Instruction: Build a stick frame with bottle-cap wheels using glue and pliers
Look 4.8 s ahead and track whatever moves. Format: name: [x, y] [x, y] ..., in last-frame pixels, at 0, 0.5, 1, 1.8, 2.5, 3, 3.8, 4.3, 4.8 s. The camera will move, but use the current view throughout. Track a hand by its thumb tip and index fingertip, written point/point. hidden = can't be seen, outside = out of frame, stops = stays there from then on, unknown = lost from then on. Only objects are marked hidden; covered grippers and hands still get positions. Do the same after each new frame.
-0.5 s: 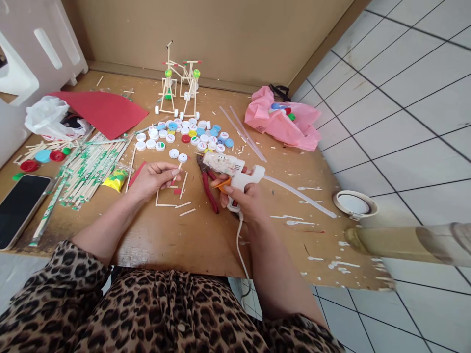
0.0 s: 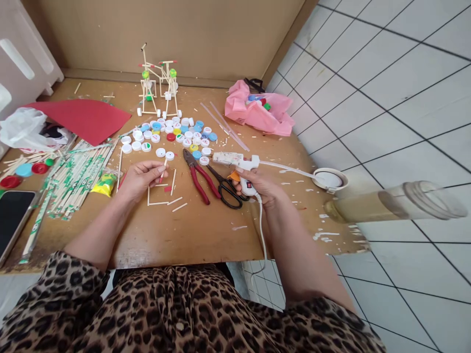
white hot glue gun: [240, 166] [233, 175] stops
short wooden stick with red tip: [163, 171] [163, 171] [165, 171] [162, 170] [160, 167] [167, 173] [172, 184] stops
small red paper piece: [167, 189] [167, 189] [167, 189] [167, 189] [166, 189] [181, 172] [178, 176] stops
left hand: [172, 168]/[167, 167] [172, 169]/[168, 168] [172, 169]/[169, 169] [169, 167]/[166, 167] [167, 165]/[164, 165] [174, 171]/[171, 171] [179, 183]/[178, 178] stops
right hand: [227, 167]/[234, 175] [226, 170]/[236, 184] [202, 183]/[200, 186] [172, 187]/[168, 184] [171, 186]/[167, 186] [185, 173]/[185, 174] [182, 178]/[184, 179] stops

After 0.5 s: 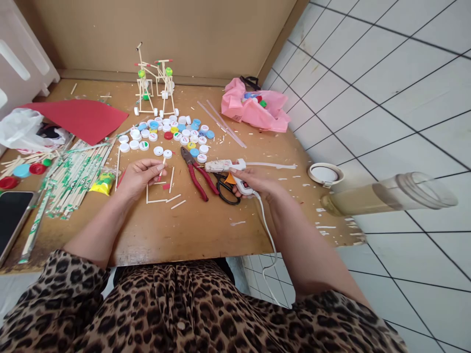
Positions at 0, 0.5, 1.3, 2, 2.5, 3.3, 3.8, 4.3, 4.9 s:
short wooden stick with red tip: [161, 169] [164, 168] [160, 167] [158, 165] [165, 170] [171, 181] stops
small red paper piece: [166, 186] [166, 186] [166, 186] [165, 186] [179, 168] [176, 172] stops
left hand: [170, 166]/[166, 166] [171, 166]/[168, 166] [167, 164]/[165, 164] [165, 162]/[162, 162] [172, 168]/[169, 168] [177, 179]/[176, 175] stops
right hand: [223, 166]/[234, 180] [200, 179]/[199, 183] [171, 184]/[167, 182] [170, 184]/[166, 184] [183, 170]/[184, 172] [180, 174]/[182, 176] [180, 175]/[182, 176] [181, 176]/[181, 177] [178, 177]/[179, 171]

